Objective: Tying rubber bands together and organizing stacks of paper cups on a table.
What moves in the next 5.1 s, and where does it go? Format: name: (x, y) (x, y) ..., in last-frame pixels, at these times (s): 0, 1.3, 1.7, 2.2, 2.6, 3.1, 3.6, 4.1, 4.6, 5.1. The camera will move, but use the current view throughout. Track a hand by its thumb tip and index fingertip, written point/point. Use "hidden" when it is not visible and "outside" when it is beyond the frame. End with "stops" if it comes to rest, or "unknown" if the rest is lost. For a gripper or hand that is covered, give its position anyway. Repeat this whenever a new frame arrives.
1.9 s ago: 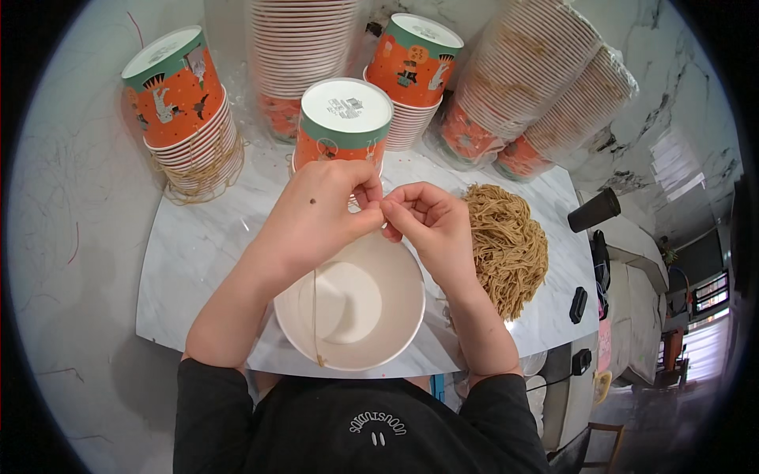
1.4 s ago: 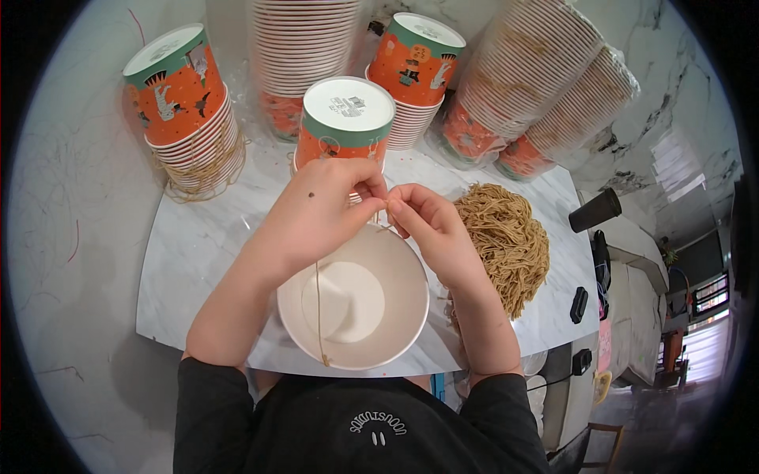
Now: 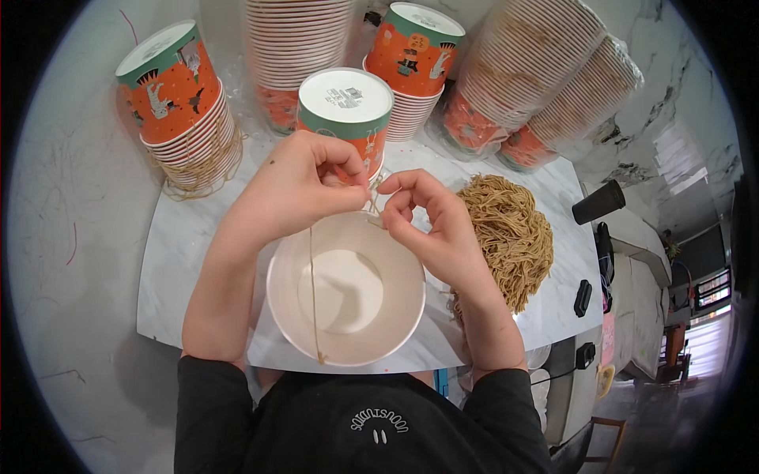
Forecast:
orange paper tub with twine handle: (345, 288) (378, 69) (346, 70) (350, 118) (270, 122) (145, 23) (154, 63) (188, 44) stops
short stack of orange tubs with twine handles: (343, 118) (343, 118) (343, 118) (339, 184) (325, 189) (173, 79) (173, 116) (200, 107) stops
nested orange paper tubs: (412, 52) (412, 52) (412, 52) (412, 52) (412, 52) (412, 52) (412, 52) (416, 48) (420, 49) (438, 18)
left hand: (358, 196)/(353, 193) (175, 189)/(123, 182) (300, 152)/(277, 147) (325, 171)/(286, 109) (300, 208)/(250, 149) (157, 79)/(121, 57) (180, 107)/(125, 87) (240, 135)/(162, 102) (352, 219)/(309, 147) (397, 109)/(345, 35)
right hand: (385, 216)/(384, 190) (423, 108)/(458, 58) (393, 99)/(419, 57) (368, 183)/(382, 131) (307, 208)/(357, 105) (178, 85)/(210, 17) (291, 118)/(315, 88) (384, 82)/(461, 76) (388, 89)/(457, 76) (391, 77)/(490, 55)

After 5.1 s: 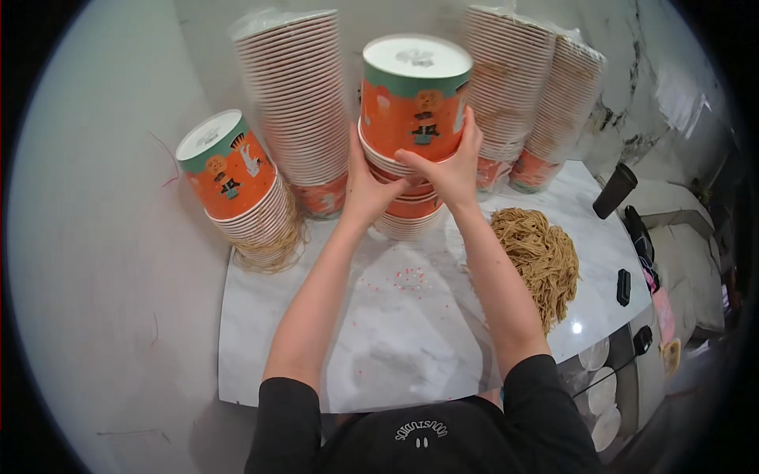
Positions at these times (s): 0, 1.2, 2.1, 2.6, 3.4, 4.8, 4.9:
nested orange paper tubs: (414, 104) (368, 308) (333, 300) (503, 163) (439, 206) (548, 134) (555, 138)
orange paper tub with green band: hidden (209, 328) (245, 328) stops
orange paper tub with green band: hidden hidden hidden (295, 273) (267, 284) stops
orange paper tub with green band: hidden hidden hidden (365, 222) (359, 279) (388, 252) (393, 252)
left hand: (411, 179)/(350, 125) (207, 366)/(160, 342) (331, 330)/(321, 318) (291, 321)/(283, 312) (308, 313)/(292, 298) (336, 213)/(325, 210) (306, 229)/(290, 217)
right hand: (397, 156)/(470, 106) (362, 254)/(341, 211) (342, 297)/(358, 235) (495, 209)/(466, 163) (424, 207)/(417, 182) (559, 174)/(523, 143) (567, 176)/(530, 147)

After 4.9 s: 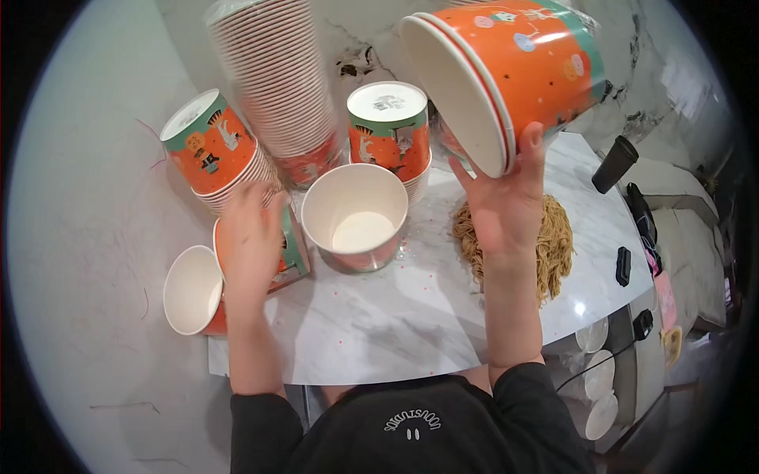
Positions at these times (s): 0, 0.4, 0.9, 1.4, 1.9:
nested orange paper tubs: (508, 76) (460, 76) (465, 82) (303, 178) (455, 96)
orange paper tub with green band: (273, 251) (260, 245) (278, 206) hidden hidden
orange paper tub with green band: hidden hidden hidden (238, 278) (265, 246)
left hand: (270, 202)/(257, 191) (246, 256)/(208, 224) (298, 245)/(312, 190) (319, 294)/(291, 247) (273, 325)/(243, 311)
right hand: (538, 127)/(499, 101) (501, 124)/(473, 107) (536, 132)/(465, 105) (305, 264)/(330, 204) (439, 212)/(413, 150)

